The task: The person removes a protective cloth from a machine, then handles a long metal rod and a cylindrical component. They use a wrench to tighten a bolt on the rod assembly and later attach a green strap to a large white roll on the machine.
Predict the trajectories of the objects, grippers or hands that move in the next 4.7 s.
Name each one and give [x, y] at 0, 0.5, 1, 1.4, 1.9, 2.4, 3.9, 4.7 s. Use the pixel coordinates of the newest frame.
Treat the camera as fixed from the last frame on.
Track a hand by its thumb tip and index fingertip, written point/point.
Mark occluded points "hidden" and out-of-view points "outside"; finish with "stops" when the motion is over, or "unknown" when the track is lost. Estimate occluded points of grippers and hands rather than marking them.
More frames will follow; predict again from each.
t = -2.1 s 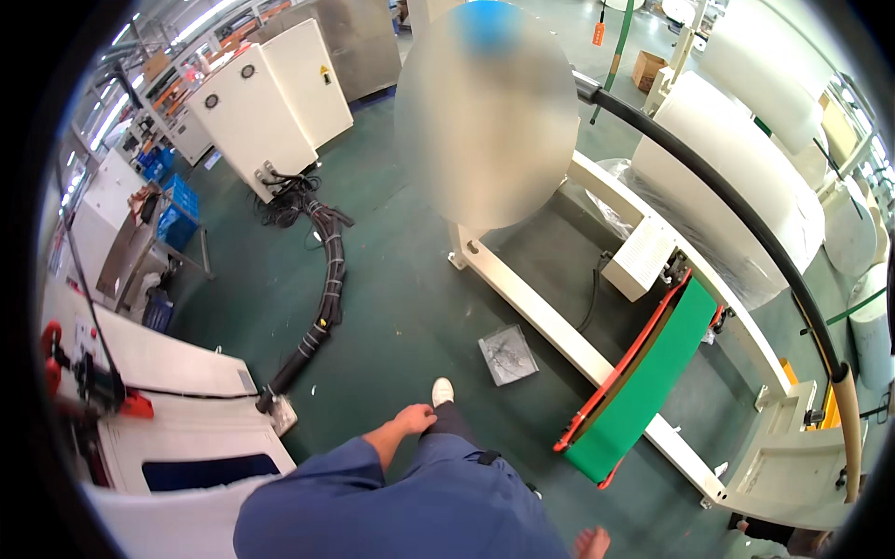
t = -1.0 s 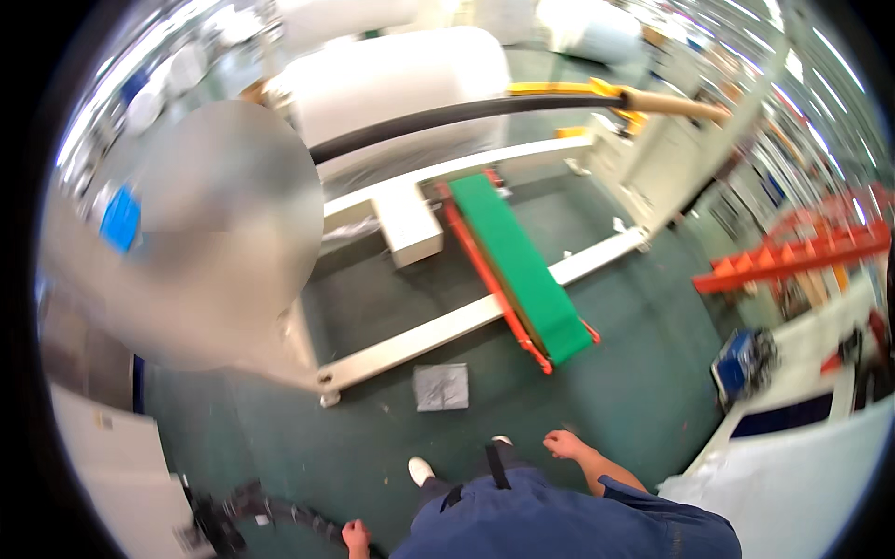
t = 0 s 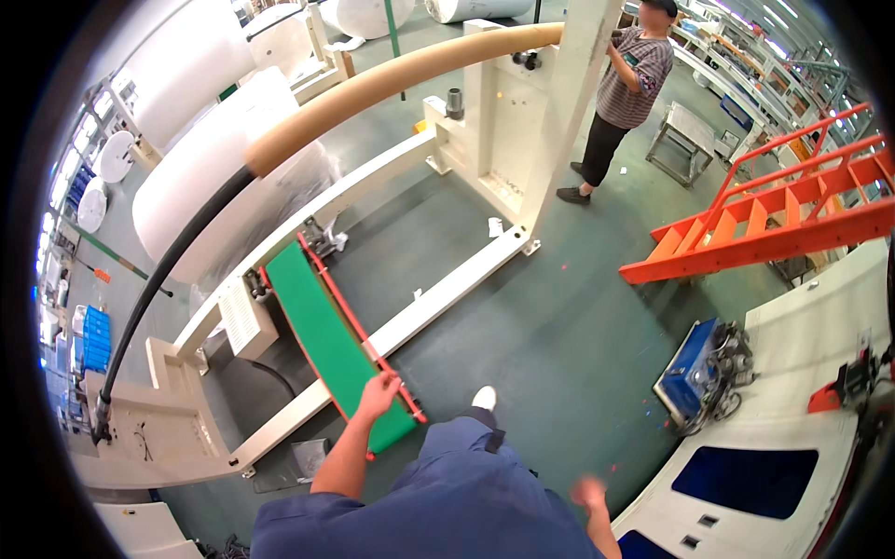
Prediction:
left hand: [400, 382]/[396, 375] [563, 78]/[546, 59] [594, 58]/[562, 51] [578, 127]/[569, 137] [653, 167]/[648, 172] [639, 123]/[638, 130] [562, 58]/[564, 63] [653, 112]/[653, 117]
right hand: [584, 479]/[578, 484] [650, 391]/[653, 396] [670, 172]/[667, 176] [681, 151]/[679, 156] [611, 72]/[607, 75] [618, 82]/[622, 82] [463, 115]/[459, 123] [567, 91]/[569, 87]

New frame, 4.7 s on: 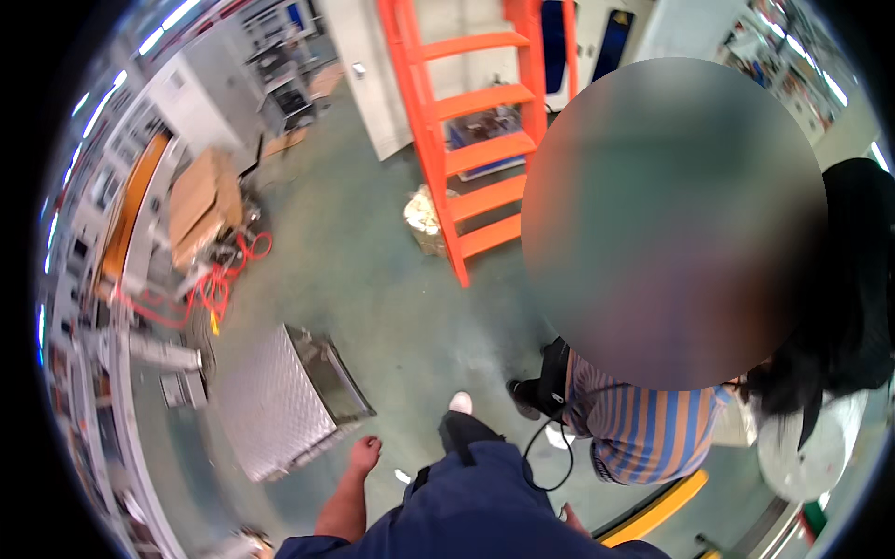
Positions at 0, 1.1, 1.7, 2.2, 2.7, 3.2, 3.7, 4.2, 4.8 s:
silver L-shaped hex key: hidden hidden hidden [750, 143] [776, 130] [821, 159] [831, 173] [832, 172] [831, 181]
left hand: [380, 438]/[379, 436] [589, 206]/[585, 208] [685, 140]/[681, 143] [748, 128]/[745, 132] [782, 129]/[781, 132] [822, 159]/[821, 160] [833, 180]/[833, 178] stops
right hand: [574, 497]/[550, 519] [755, 438]/[768, 417] [692, 222]/[686, 226] [747, 141]/[747, 144] [772, 130]/[769, 130] [823, 174]/[827, 179] [837, 190]/[838, 201] stops

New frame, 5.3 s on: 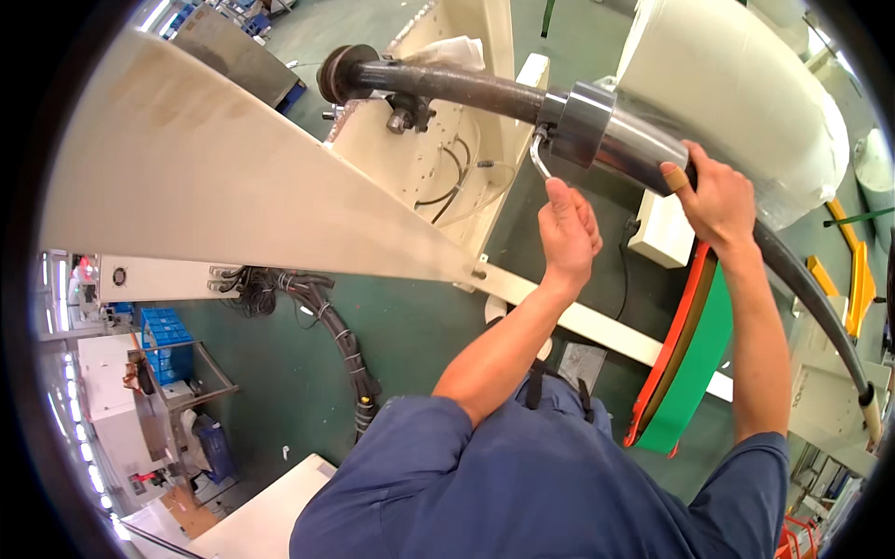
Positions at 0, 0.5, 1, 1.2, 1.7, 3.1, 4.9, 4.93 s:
silver L-shaped hex key: [543, 168] [551, 209] [546, 197] [535, 142] hidden hidden [487, 98] [492, 103]
left hand: [547, 180]/[576, 221] [547, 214]/[547, 248] [541, 136]/[558, 150] [547, 134]/[559, 150] [530, 116]/[567, 144] [543, 88]/[511, 84] [495, 106]/[442, 132] [498, 114]/[453, 146]
right hand: [663, 166]/[691, 147] [675, 154]/[703, 171] [642, 182]/[665, 105] [647, 179]/[649, 127] [696, 200]/[706, 141] [691, 211]/[703, 143] [692, 211]/[697, 159] [692, 211]/[697, 159]

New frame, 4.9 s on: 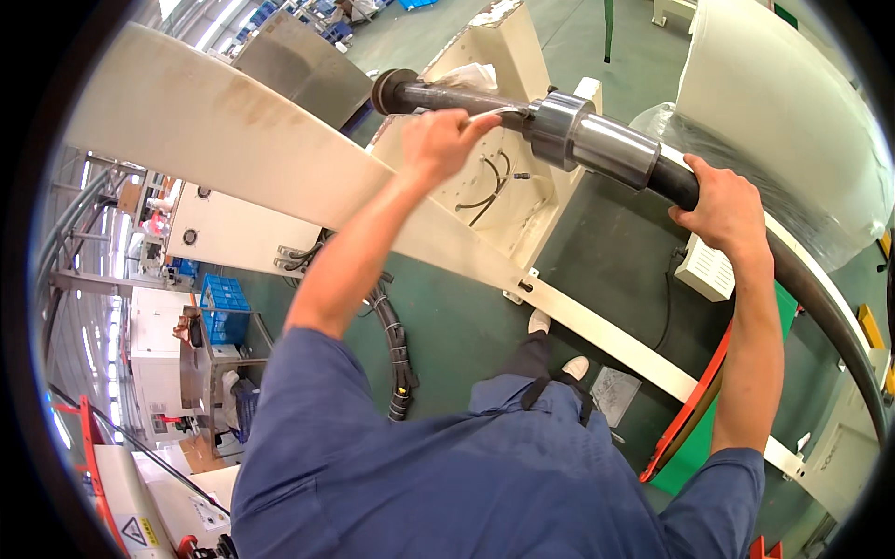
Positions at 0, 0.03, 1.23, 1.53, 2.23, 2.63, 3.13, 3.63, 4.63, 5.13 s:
silver L-shaped hex key: [492, 113] [493, 117] [517, 81] [510, 75] [564, 164] [606, 196] [614, 207] [617, 210] [578, 174] [551, 183]
cylindrical steel locking collar: [587, 140] [587, 140] [587, 140] [587, 140] [586, 132] [631, 155] [641, 163] [643, 165] [654, 172] [604, 147]
left hand: [497, 119]/[458, 141] [497, 126]/[464, 152] [501, 84]/[477, 91] [500, 76]/[470, 83] [568, 167]/[541, 142] [606, 199]/[579, 160] [617, 203]/[588, 165] [620, 207]/[590, 165] [608, 170]/[624, 184] [564, 196]/[570, 197]
right hand: [684, 214]/[692, 162] [685, 213]/[692, 162] [686, 211]/[696, 166] [687, 209]/[697, 165] [617, 191]/[635, 118] [661, 210]/[673, 164] [675, 222]/[687, 166] [678, 225]/[693, 162] [613, 146]/[617, 135] [605, 180]/[625, 96]

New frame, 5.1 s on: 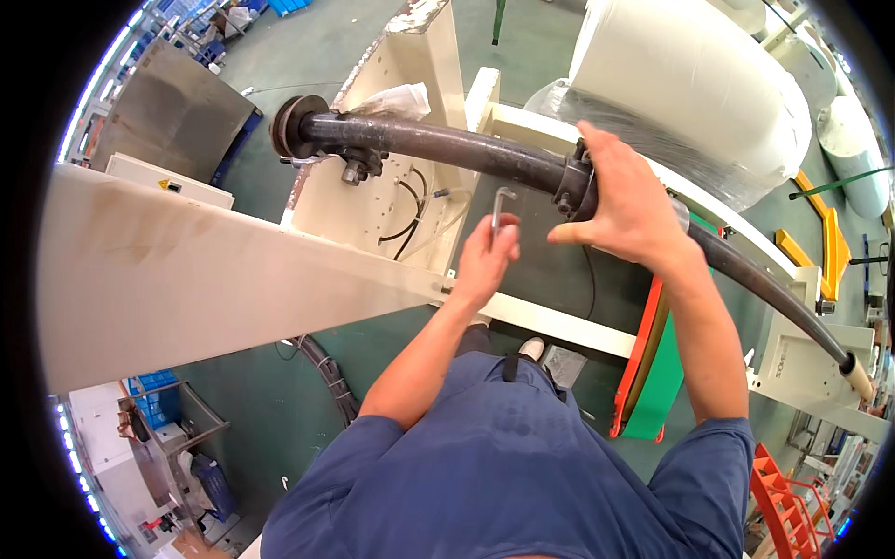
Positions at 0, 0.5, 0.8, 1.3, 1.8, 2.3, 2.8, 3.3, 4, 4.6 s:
silver L-shaped hex key: [498, 212] [543, 105] [561, 104] [566, 106] [591, 114] [531, 140] [555, 155] [551, 164] [544, 174] [555, 142]
cylindrical steel locking collar: [582, 190] [613, 195] [613, 197] [612, 198] [599, 187] [587, 192] stops
left hand: [517, 227]/[518, 224] [533, 118]/[517, 114] [552, 108]/[533, 103] [573, 119]/[535, 126] [587, 140]/[560, 145] [525, 153]/[509, 151] [538, 157]/[528, 146] [539, 178]/[517, 172] [547, 194]/[527, 200] [589, 124]/[580, 107]
right hand: [575, 218]/[595, 125] [640, 247]/[650, 163] [648, 252]/[663, 179] [648, 251]/[666, 193] [596, 231]/[614, 152] [589, 228]/[615, 152] [587, 221]/[618, 155] [586, 219]/[616, 157] [578, 217]/[608, 154] [582, 229]/[611, 160]

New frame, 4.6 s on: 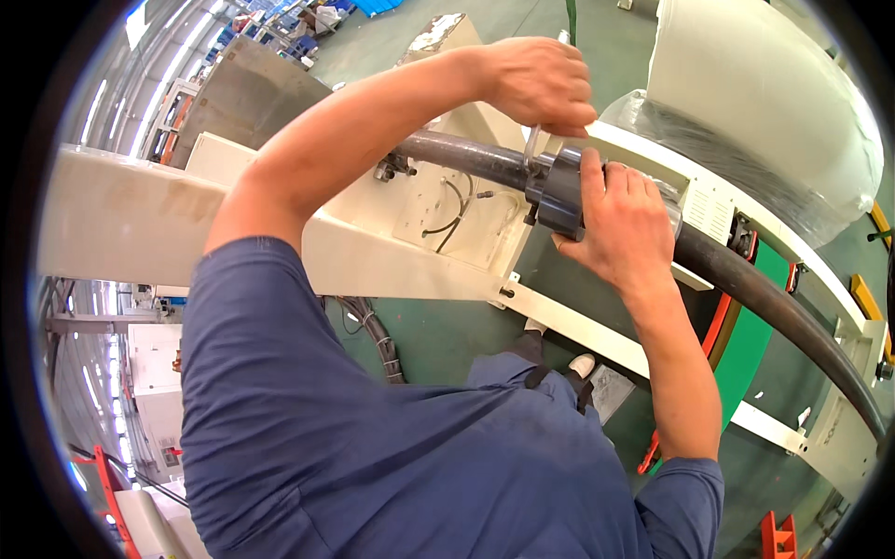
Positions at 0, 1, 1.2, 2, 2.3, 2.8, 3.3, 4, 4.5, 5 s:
silver L-shaped hex key: [533, 140] [503, 166] [508, 168] [509, 163] [500, 155] [507, 143] [543, 119] [499, 205] [575, 282] [566, 288]
cylindrical steel locking collar: [568, 193] [561, 186] [561, 184] [563, 183] [559, 185] [564, 188] [570, 195] [597, 195] stops
long dark metal shaft: [769, 300] [769, 300] [769, 300] [769, 300] [769, 300] [769, 300] [769, 300] [813, 362] stops
left hand: [573, 120]/[554, 103] [508, 180]/[505, 174] [517, 187]/[507, 169] [517, 182]/[511, 152] [495, 174]/[512, 148] [489, 147]/[504, 129] [523, 105]/[542, 96] [498, 214]/[511, 227] [526, 215]/[548, 233] [517, 215]/[542, 236]
right hand: [574, 229]/[595, 155] [571, 224]/[591, 147] [571, 222]/[590, 146] [571, 221]/[590, 148] [568, 223]/[588, 150] [573, 225]/[591, 151] [576, 233]/[595, 155] [697, 242]/[725, 215] [700, 239]/[723, 226] [695, 246]/[722, 233]

